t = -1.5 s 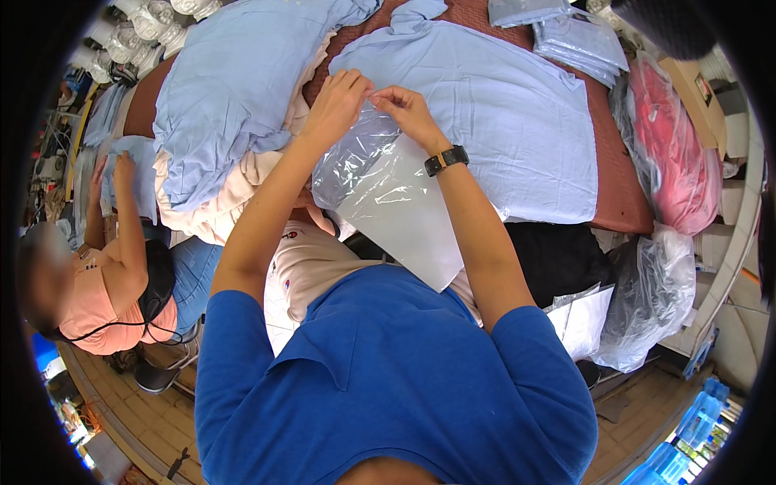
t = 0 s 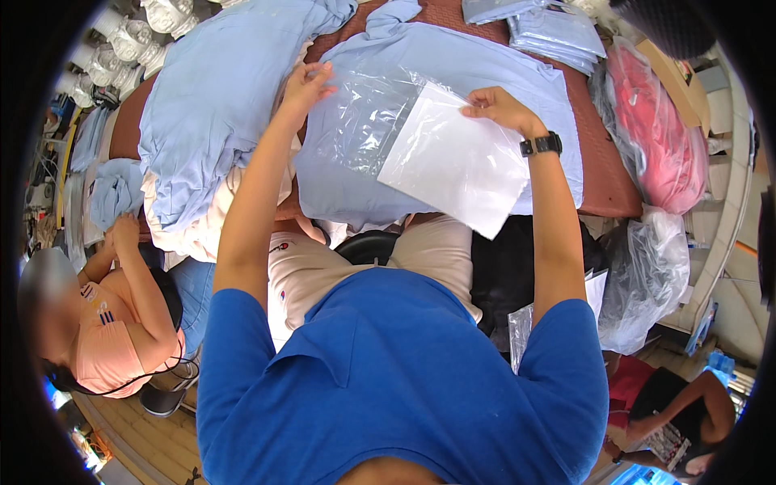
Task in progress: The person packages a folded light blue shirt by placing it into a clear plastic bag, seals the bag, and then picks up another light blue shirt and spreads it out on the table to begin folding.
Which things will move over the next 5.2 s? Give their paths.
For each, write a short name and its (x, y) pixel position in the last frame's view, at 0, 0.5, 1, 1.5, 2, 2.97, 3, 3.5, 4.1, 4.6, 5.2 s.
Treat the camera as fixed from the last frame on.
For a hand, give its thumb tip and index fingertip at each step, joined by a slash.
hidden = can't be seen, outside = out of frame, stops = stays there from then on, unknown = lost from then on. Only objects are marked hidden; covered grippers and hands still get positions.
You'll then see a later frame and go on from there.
clear plastic bag: (418, 139) (430, 146) (418, 140) (417, 130) (439, 119) (482, 104) (491, 106) (517, 135) (524, 138) (527, 114) (506, 133)
white paper sheet: (455, 158) (444, 153) (440, 149) (430, 129) (425, 111) (383, 106) (374, 106) (347, 119) stops
left hand: (331, 68)/(328, 67) (382, 109)/(382, 103) (394, 113)/(393, 109) (374, 106)/(372, 105) (365, 87)/(361, 87) (313, 103)/(317, 100) (303, 106)/(306, 102) (289, 115)/(284, 97) (465, 117)/(453, 106) (456, 86)/(457, 79) (439, 125)/(447, 101)
right hand: (463, 112)/(465, 113) (452, 102)/(453, 102) (450, 95)/(450, 97) (504, 111)/(509, 103) (539, 116)/(530, 122) (559, 105)/(559, 109) (561, 105)/(562, 109) (594, 135)/(596, 138) (603, 136)/(603, 140) (604, 126)/(601, 133) (582, 150)/(576, 146)

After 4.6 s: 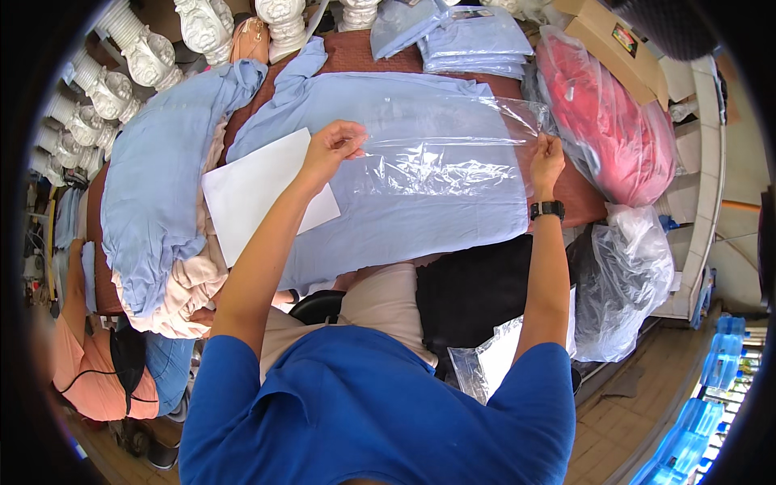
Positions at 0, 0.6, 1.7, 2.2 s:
clear plastic bag: (446, 145) (432, 170) stops
left hand: (361, 139)/(362, 130) (356, 181)/(362, 152) (348, 190)/(360, 155) (350, 186)/(359, 157)
right hand: (542, 133)/(540, 142) (525, 164)/(517, 161) (522, 162)/(514, 154) (520, 158)/(511, 150)

